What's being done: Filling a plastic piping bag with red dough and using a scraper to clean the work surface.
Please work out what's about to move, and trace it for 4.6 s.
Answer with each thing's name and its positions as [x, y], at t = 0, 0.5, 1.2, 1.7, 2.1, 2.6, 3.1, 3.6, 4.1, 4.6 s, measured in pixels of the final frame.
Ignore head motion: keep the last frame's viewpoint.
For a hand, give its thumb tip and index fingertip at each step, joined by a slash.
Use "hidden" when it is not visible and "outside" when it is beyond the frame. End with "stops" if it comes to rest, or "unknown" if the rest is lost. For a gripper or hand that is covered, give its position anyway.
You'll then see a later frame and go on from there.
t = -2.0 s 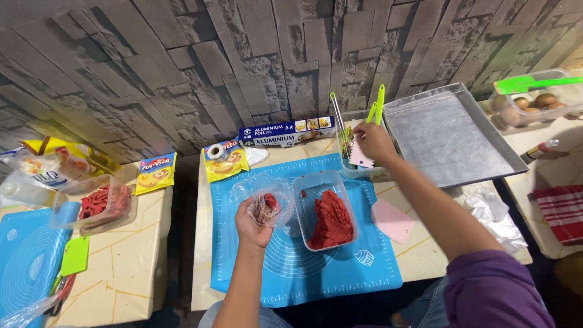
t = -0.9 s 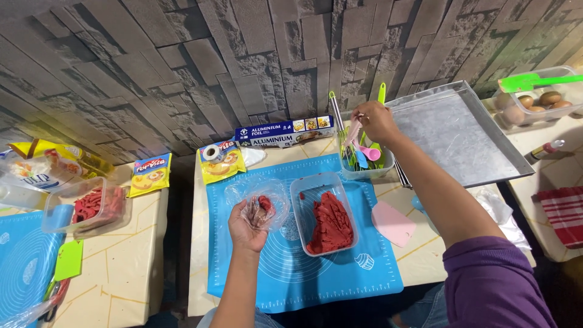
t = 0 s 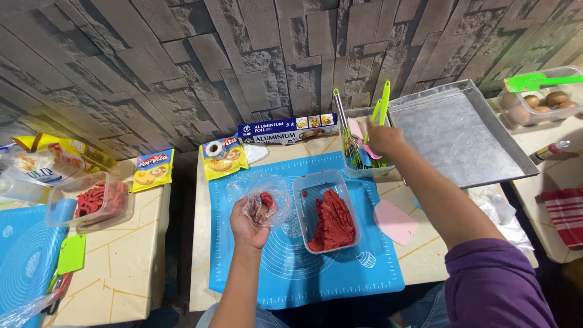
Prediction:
pink measuring spoon: [370, 150] [365, 143] [374, 142] [382, 128] [385, 145] [389, 147] [379, 135] [363, 141] [358, 142] [357, 144]
long lime green spatula: [384, 104] [384, 104] [384, 104] [384, 104] [384, 104] [384, 104] [384, 104] [379, 113] [358, 122] [357, 120]
left hand: [247, 198]/[256, 197] [253, 197]/[260, 196] stops
right hand: [368, 143]/[367, 126] [374, 141]/[377, 133] [393, 143]/[391, 144] [395, 123]/[387, 123] [393, 157]/[391, 136] [389, 170]/[387, 145] [380, 141]/[371, 128] [359, 150]/[367, 130] [366, 147]/[359, 134] [418, 208]/[420, 206]

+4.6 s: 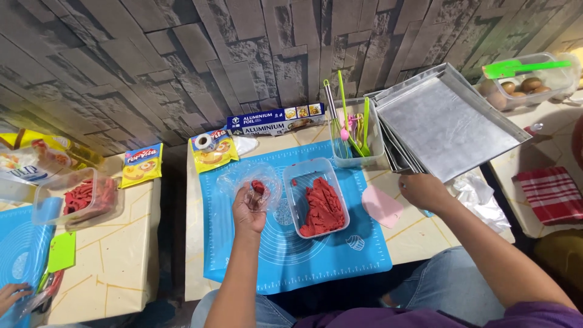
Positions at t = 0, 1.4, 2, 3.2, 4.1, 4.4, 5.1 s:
clear plastic piping bag: [254, 190] [257, 193] [256, 191] [270, 190] [269, 192] [269, 191] [261, 186]
blue measuring spoon: [425, 211] [409, 195] [391, 184] hidden hidden hidden hidden
left hand: [247, 185]/[250, 187] [252, 184]/[254, 186] [261, 186]/[252, 185] [288, 192]/[277, 193] [284, 193]/[276, 195] [283, 192]/[276, 194] [266, 183]/[263, 185]
right hand: [403, 189]/[405, 187] [418, 190]/[421, 193] [400, 186]/[399, 178] [327, 190]/[331, 194] [311, 219]/[321, 220] [310, 218]/[321, 220] [324, 188]/[322, 197]

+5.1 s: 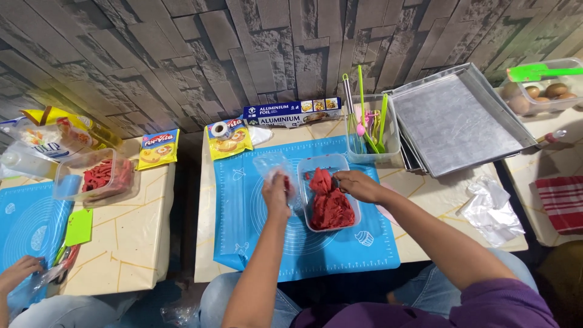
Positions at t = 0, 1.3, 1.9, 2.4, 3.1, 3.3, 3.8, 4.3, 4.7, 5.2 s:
blue measuring spoon: hidden [302, 179] [299, 184] [296, 182] [298, 178] [299, 176] [300, 173] [305, 171] [299, 171] [288, 184]
left hand: [282, 172]/[279, 173] [273, 164]/[278, 161] [271, 166]/[278, 166] [267, 168]/[275, 164] [289, 170]/[273, 158] [284, 173]/[274, 161] [287, 180]/[278, 166] [286, 170]/[284, 169] [284, 173]/[282, 169] [275, 175]/[282, 170]
right hand: [340, 180]/[338, 189] [304, 180]/[298, 177] [299, 181]/[296, 179] [300, 181]/[297, 178] [301, 183]/[297, 180] [303, 179]/[300, 177] [308, 181]/[302, 177] [316, 183]/[310, 181] [316, 179]/[310, 175] [307, 195]/[296, 190]

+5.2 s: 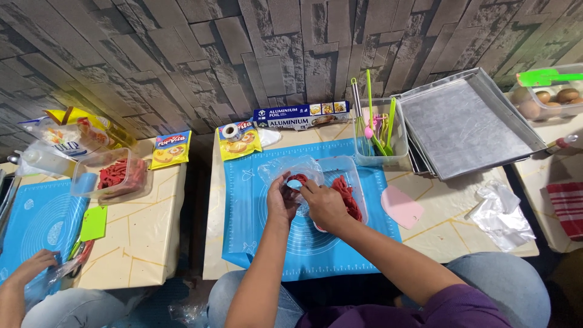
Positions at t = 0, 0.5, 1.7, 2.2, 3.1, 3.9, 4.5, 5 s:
blue measuring spoon: [296, 185] [298, 178] hidden hidden hidden [327, 204] [315, 178] [295, 177]
left hand: [283, 176]/[290, 172] [280, 171]/[286, 165] [290, 190]/[289, 186] [298, 191]/[296, 185] [298, 190]/[295, 185] [291, 189]/[290, 184] [280, 176]/[284, 168] [281, 168]/[290, 166]
right hand: [314, 197]/[304, 191] [316, 188]/[308, 183] [349, 178]/[348, 178] [340, 180]/[345, 183] [325, 201]/[323, 206] [331, 203]/[331, 207] [320, 180]/[313, 175] [312, 185]/[302, 178]

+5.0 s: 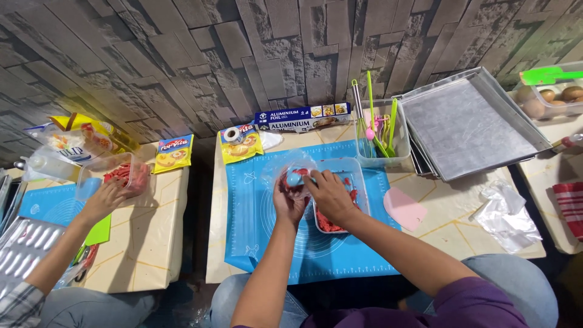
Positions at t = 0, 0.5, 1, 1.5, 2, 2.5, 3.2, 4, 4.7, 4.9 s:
clear plastic piping bag: [292, 175] [295, 178] [307, 179] [323, 179] [319, 182] stops
blue measuring spoon: [297, 179] [303, 178] [317, 184] [335, 182] [331, 188] [336, 183] [338, 187] [323, 186] [331, 185] [334, 179]
left hand: [283, 170]/[292, 168] [285, 178]/[292, 172] [298, 172]/[310, 169] [314, 178]/[328, 176] [309, 179]/[314, 180] [310, 179]/[319, 175] [308, 174]/[317, 174] stops
right hand: [314, 186]/[304, 179] [320, 189]/[309, 181] [334, 201]/[328, 192] [352, 195]/[344, 190] [342, 203]/[336, 197] [349, 190]/[342, 188] [352, 192]/[345, 188] [340, 195]/[333, 190] [350, 189]/[343, 190] [348, 187]/[344, 183]

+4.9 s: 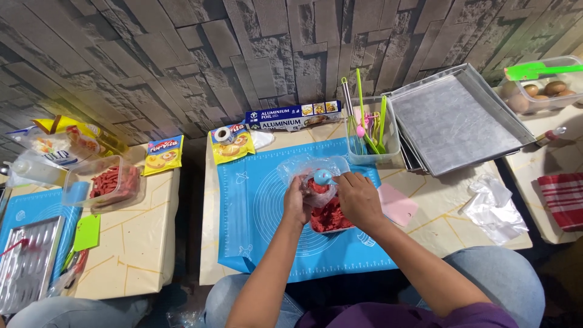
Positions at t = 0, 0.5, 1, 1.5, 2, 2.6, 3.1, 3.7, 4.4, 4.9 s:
clear plastic piping bag: [309, 180] [310, 181] [309, 181] [313, 180] [280, 165] [283, 177] [286, 179] [285, 180] [284, 179] [280, 178]
blue measuring spoon: [325, 178] [324, 182] [327, 184] [324, 185] [357, 164] hidden hidden hidden [321, 199] [326, 191]
left hand: [298, 174]/[309, 177] [298, 167]/[309, 180] [299, 171]/[312, 175] [299, 172]/[316, 168] [260, 164]/[273, 150] [279, 183]/[282, 175] [283, 188]/[288, 192] [282, 183]/[289, 182] [278, 179]/[286, 181] [271, 181]/[276, 171]
right hand: [339, 185]/[336, 182] [341, 192]/[333, 185] [339, 187]/[336, 189] [343, 192]/[337, 193] [372, 170]/[368, 170] [350, 197]/[351, 203] [344, 198]/[349, 204] [327, 198]/[331, 202] [321, 195]/[322, 199] [328, 188]/[328, 197]

